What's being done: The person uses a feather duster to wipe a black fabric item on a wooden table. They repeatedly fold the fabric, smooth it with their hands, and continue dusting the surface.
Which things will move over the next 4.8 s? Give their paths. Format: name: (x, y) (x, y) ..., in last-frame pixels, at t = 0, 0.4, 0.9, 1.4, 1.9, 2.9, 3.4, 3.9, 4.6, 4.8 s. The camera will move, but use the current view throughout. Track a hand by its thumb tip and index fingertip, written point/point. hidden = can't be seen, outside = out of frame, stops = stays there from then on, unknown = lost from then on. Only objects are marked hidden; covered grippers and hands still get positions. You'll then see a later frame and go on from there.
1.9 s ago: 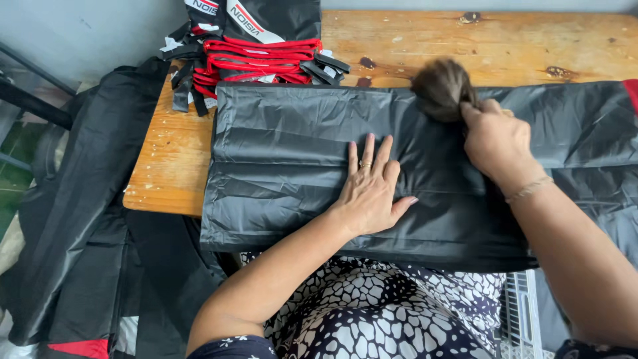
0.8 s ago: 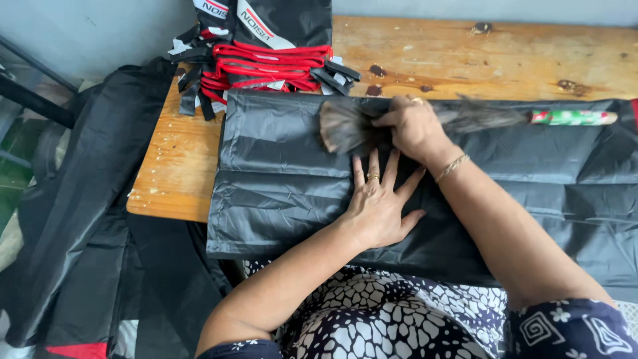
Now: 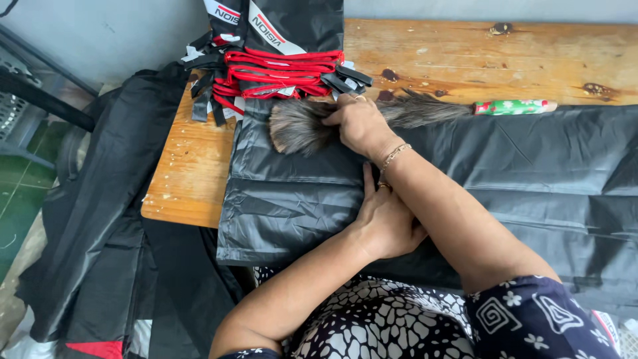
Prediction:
feather duster with green handle: (404, 114) (573, 127) (533, 133) (450, 130) (613, 192) (628, 250) (520, 234) (590, 193) (552, 173) (523, 198)
left hand: (430, 229)/(420, 191) (437, 222)/(437, 176) (437, 225)/(436, 178) (435, 225)/(429, 187) (441, 221)/(424, 163) (444, 220)/(416, 165) stops
right hand: (340, 120)/(326, 126) (513, 131)/(486, 113) (463, 134)/(445, 122) (376, 119)/(360, 117) (579, 161)/(562, 141) (604, 208)/(596, 186) (453, 186)/(446, 169) (556, 137)/(561, 143) (507, 123)/(508, 120) (475, 158)/(472, 149)

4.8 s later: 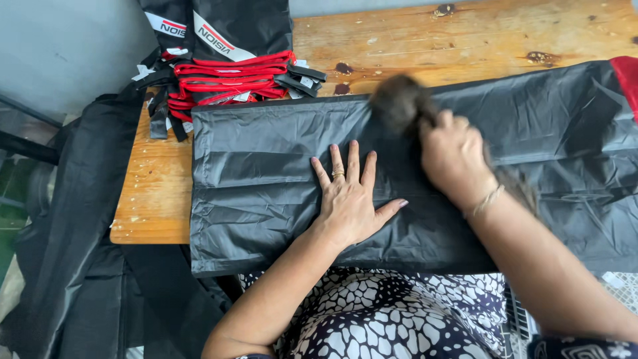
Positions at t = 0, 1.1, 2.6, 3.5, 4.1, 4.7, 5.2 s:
feather duster with green handle: (478, 170) (515, 168) (463, 238) (476, 242) (484, 238) (563, 205) (560, 210)
left hand: (404, 204)/(371, 155) (403, 199)/(371, 151) (392, 191)/(343, 138) (387, 194)/(342, 139) (402, 200)/(365, 156) (367, 213)/(354, 166) (369, 110)/(354, 92)
right hand: (429, 137)/(427, 129) (469, 128)/(462, 127) (385, 205)/(376, 190) (408, 202)/(399, 188) (421, 194)/(412, 180) (516, 160)/(509, 144) (505, 160)/(502, 142)

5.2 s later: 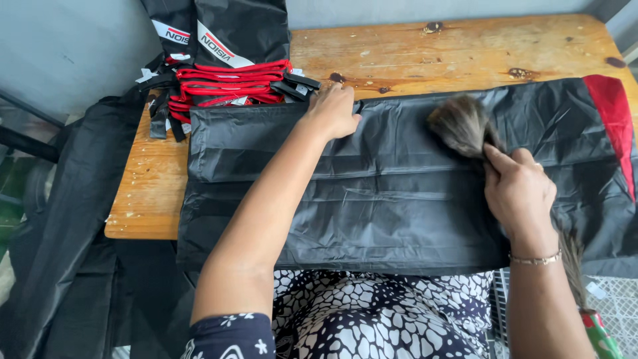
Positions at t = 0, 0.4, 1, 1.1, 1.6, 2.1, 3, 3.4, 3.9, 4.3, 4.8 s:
feather duster with green handle: (538, 214) (487, 234) (538, 229) (509, 236) (566, 248) (543, 251) (428, 105) (434, 103) stops
black fabric item with red corner: (414, 182) (417, 181) (408, 154) (407, 156) (403, 183) (408, 191) (399, 192) (394, 191) (395, 194) (397, 188) (401, 186)
left hand: (361, 117)/(347, 100) (357, 113)/(348, 108) (375, 79)/(365, 83) (372, 83)/(362, 89) (347, 143)/(341, 158) (334, 201)/(351, 187) (343, 226)/(360, 190) (342, 214)/(349, 175) (387, 207)/(375, 180) (364, 191)/(357, 172) (323, 197)/(319, 186)
right hand: (488, 166)/(484, 149) (416, 215)/(402, 206) (498, 181)/(497, 162) (468, 196)/(461, 173) (523, 211)/(513, 184) (516, 253)/(505, 222) (363, 139)/(365, 97) (391, 224)/(389, 175) (417, 160)/(409, 140) (406, 201)/(389, 180) (399, 218)/(386, 190)

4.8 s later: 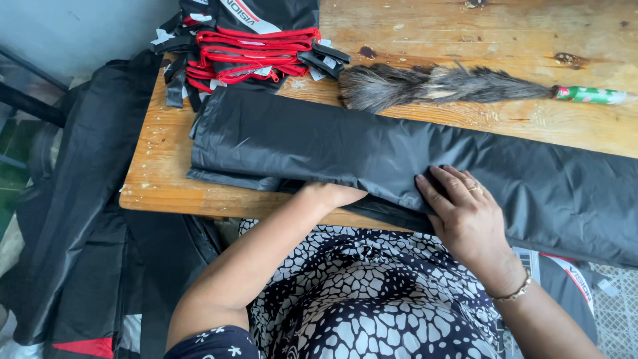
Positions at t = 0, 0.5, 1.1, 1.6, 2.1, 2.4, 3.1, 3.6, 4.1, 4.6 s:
black fabric item with red corner: (427, 175) (427, 174) (425, 174) (442, 159) (443, 159) (445, 158) (449, 160) (447, 168) (451, 168) (462, 168)
left hand: (342, 181)/(337, 170) (357, 190)/(347, 182) (359, 220)/(345, 215) (377, 194)/(391, 153) (395, 193)/(413, 161) (395, 195)/(411, 167) (412, 136)/(405, 107) (415, 157)/(407, 117) (400, 166)/(379, 122) (390, 207)/(387, 154)
right hand: (426, 208)/(417, 179) (421, 217)/(414, 191) (409, 225)/(416, 191) (437, 212)/(442, 185) (411, 231)/(408, 208) (410, 225)/(412, 199) (429, 153)/(442, 118) (412, 165)/(444, 127) (414, 168)/(444, 126) (438, 164)/(470, 122)

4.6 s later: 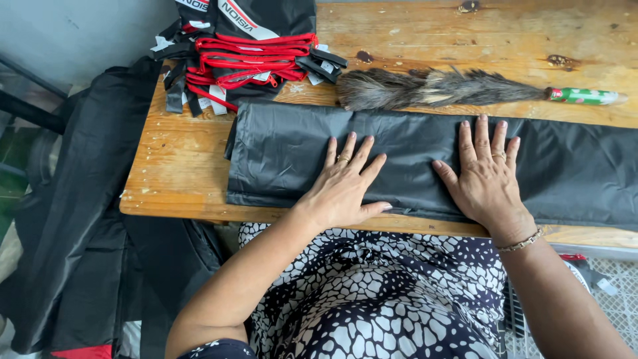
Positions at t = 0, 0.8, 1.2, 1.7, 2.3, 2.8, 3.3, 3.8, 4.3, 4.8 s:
feather duster with green handle: (471, 89) (471, 89) (471, 89) (471, 89) (471, 89) (471, 89) (470, 92) (560, 114) (488, 167) (560, 166)
left hand: (389, 208)/(384, 155) (341, 161)/(346, 145) (354, 205)/(346, 182) (367, 134)/(343, 108) (372, 167)/(373, 125) (383, 169)/(376, 123) (384, 176)/(367, 118) (385, 176)/(367, 119) (386, 180)/(366, 115) (385, 191)/(350, 105)
right hand: (435, 165)/(466, 123) (408, 186)/(400, 164) (399, 201)/(392, 176) (397, 207)/(389, 181) (360, 163)/(372, 127) (513, 146)/(550, 123) (452, 98)/(431, 76) (517, 88)/(515, 62) (472, 149)/(462, 138) (539, 143)/(540, 132)

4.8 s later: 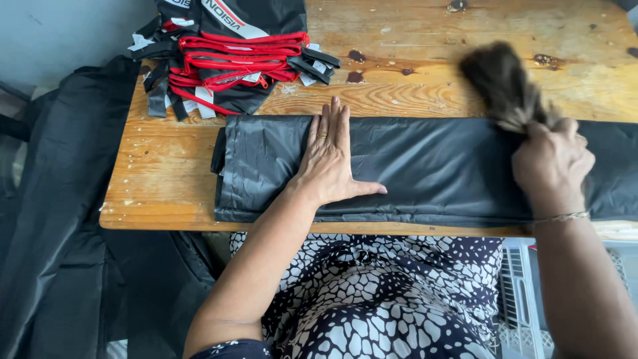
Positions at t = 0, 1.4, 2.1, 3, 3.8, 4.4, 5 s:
feather duster with green handle: (548, 165) (446, 170) (418, 184) (477, 182) (419, 161) (385, 182) (522, 184)
black fabric item with red corner: (451, 170) (451, 170) (451, 170) (451, 170) (451, 170) (451, 170) (438, 171)
left hand: (384, 195)/(346, 107) (379, 202)/(340, 104) (373, 203)/(336, 102) (375, 200)/(340, 106) (403, 218)/(388, 124) (398, 214)/(381, 120) (370, 189)/(341, 129)
right hand: (529, 142)/(528, 131) (426, 156)/(424, 142) (392, 161)/(378, 140) (460, 147)/(453, 145) (387, 140)/(390, 142) (354, 175)/(359, 162) (492, 164)/(494, 140)

